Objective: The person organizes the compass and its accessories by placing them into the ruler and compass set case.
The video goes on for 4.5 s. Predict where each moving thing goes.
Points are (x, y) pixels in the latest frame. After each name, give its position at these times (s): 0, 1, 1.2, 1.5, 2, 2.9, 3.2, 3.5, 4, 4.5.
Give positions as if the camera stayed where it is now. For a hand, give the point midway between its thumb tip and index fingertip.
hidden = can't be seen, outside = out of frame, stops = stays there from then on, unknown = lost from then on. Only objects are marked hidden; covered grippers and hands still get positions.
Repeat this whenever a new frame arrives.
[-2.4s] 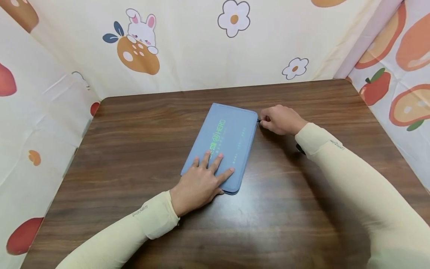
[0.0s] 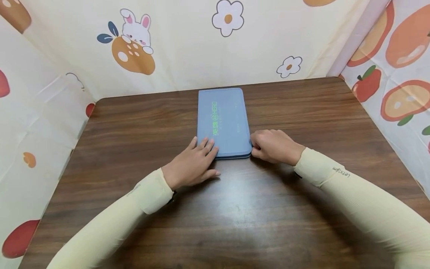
blue zippered compass set case: (224, 123) (212, 139) (216, 136) (219, 130) (222, 128) (216, 134) (218, 138) (221, 146) (219, 150) (220, 143)
left hand: (219, 160) (221, 168) (231, 163) (241, 154) (248, 148) (239, 161) (239, 175) (235, 184) (229, 188) (210, 180)
right hand: (261, 149) (266, 142) (269, 135) (274, 135) (270, 149) (258, 139) (236, 119) (201, 111) (204, 113) (222, 103)

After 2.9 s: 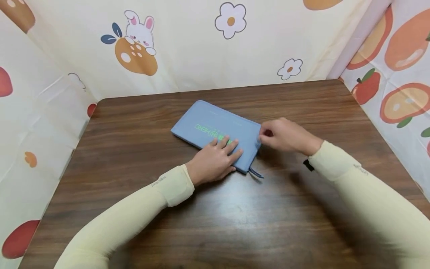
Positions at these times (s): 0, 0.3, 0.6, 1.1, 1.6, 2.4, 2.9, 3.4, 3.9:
blue zippered compass set case: (218, 134) (220, 139) (223, 147) (222, 150) (223, 143) (232, 137) (234, 132) (230, 127) (226, 116)
left hand: (241, 162) (242, 175) (238, 185) (232, 188) (213, 180) (185, 146) (182, 122) (184, 114) (184, 107)
right hand: (259, 140) (238, 120) (204, 112) (205, 114) (223, 105) (271, 112) (279, 132) (274, 132) (268, 122)

